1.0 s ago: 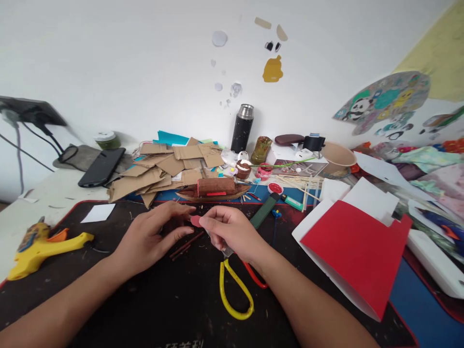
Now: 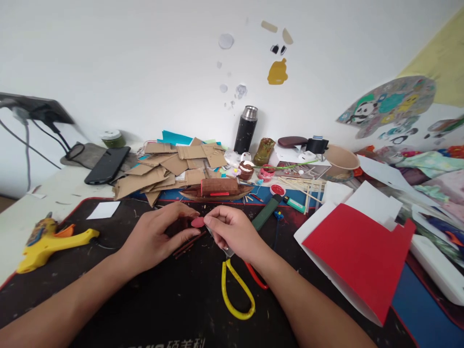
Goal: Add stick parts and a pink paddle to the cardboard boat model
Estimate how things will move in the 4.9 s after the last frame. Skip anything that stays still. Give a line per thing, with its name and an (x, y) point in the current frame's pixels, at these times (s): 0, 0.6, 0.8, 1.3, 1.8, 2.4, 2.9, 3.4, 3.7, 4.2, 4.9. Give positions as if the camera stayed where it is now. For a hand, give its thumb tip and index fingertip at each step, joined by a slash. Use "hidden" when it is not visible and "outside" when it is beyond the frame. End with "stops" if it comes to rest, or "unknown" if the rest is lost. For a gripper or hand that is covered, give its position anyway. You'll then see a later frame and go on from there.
pink oval cardboard paddle blade: (198, 222) (170, 209) (180, 277) (118, 330) outside (123, 285) (144, 182) (164, 198) (165, 196) (168, 199) (170, 201)
yellow hot glue gun: (48, 244) (48, 244) (48, 244) (48, 244) (55, 200) (189, 205) (200, 196) (206, 204) (208, 204) stops
left hand: (198, 228)/(196, 221) (173, 216)/(173, 210) (178, 276)/(181, 266) (109, 344)/(133, 315) outside/(190, 335) (139, 279)/(142, 282) (145, 177)/(148, 184) (166, 193)/(170, 195) (168, 194)/(171, 196) (170, 197)/(172, 199) (172, 200)/(172, 201)
right hand: (200, 218)/(205, 226) (193, 222)/(199, 229) (146, 246)/(149, 243) (53, 256)/(84, 232) (36, 215)/(78, 224) (188, 217)/(186, 229) (186, 213)/(175, 212) (197, 210)/(184, 223) (194, 208)/(188, 221) (193, 207)/(197, 224) (193, 210)/(205, 229)

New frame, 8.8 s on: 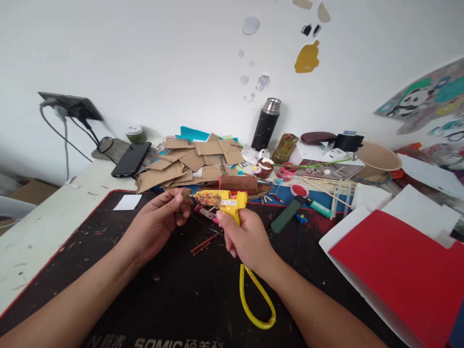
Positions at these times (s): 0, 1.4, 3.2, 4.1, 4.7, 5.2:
pink oval cardboard paddle blade: (186, 195) (186, 195) outside (198, 194) (196, 195) (200, 199)
yellow hot glue gun: (228, 202) (226, 202) (93, 252) stops
thin brown stick: (204, 243) (204, 243) hidden (206, 235) (217, 214) (221, 215)
left hand: (188, 195)/(187, 196) (188, 194)/(186, 195) (175, 313)/(188, 307) (200, 196)/(196, 195) (196, 193)/(195, 198) (200, 198)/(199, 200)
right hand: (212, 211)/(224, 230) (211, 212)/(222, 230) (165, 230)/(171, 225) (218, 235)/(219, 236) (224, 225)/(226, 224) (228, 217)/(228, 219)

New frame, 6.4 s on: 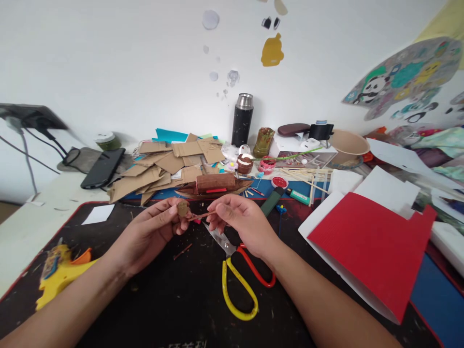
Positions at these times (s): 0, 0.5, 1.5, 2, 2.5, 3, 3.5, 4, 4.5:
pink oval cardboard paddle blade: (183, 209) (183, 210) (208, 251) stops
thin brown stick: (203, 216) (214, 234) stops
left hand: (180, 208)/(184, 208) (182, 209)/(186, 213) (210, 240)/(211, 243) (211, 242)/(211, 244) stops
right hand: (210, 204)/(208, 212) (206, 205)/(217, 214) (215, 196)/(218, 213) (215, 196)/(218, 213) (215, 196)/(219, 213) (214, 195)/(219, 212) (212, 196)/(219, 212) stops

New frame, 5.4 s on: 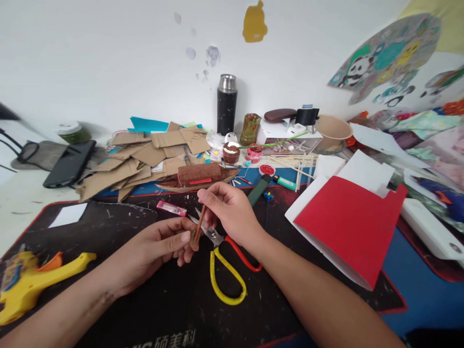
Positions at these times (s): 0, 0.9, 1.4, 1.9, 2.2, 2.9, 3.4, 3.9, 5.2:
pink oval cardboard paddle blade: (194, 244) (171, 220) (173, 220) (163, 226) (163, 218) (157, 220) (152, 219) (157, 211) (159, 209)
thin brown stick: (199, 224) (191, 206) (189, 207) (182, 215) (184, 213) (180, 215) (180, 216) (178, 211) (180, 207)
left hand: (196, 232)/(198, 238) (153, 200)/(183, 198) (167, 214)/(176, 196) (184, 217)/(182, 200) (184, 215)/(184, 204) (179, 214)/(179, 201) (180, 215)/(180, 197) (171, 219)/(169, 192) (166, 215)/(163, 208)
right hand: (192, 187)/(204, 202) (198, 187)/(200, 197) (193, 192)/(199, 200) (183, 201)/(194, 206) (178, 207)/(189, 211) (181, 202)/(188, 210) (177, 217)/(185, 217) (183, 210)/(190, 215) (187, 206)/(192, 212)

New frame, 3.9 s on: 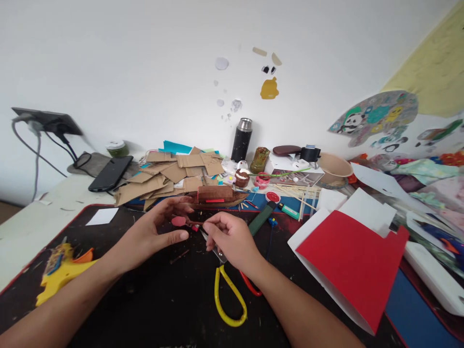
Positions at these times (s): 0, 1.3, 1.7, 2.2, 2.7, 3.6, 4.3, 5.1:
left hand: (191, 229)/(189, 207) (188, 225)/(182, 219) (190, 225)/(182, 221) (191, 225)/(183, 222) (192, 225)/(184, 223) (192, 226)/(183, 223) (192, 226)/(184, 222) (191, 220)/(186, 225)

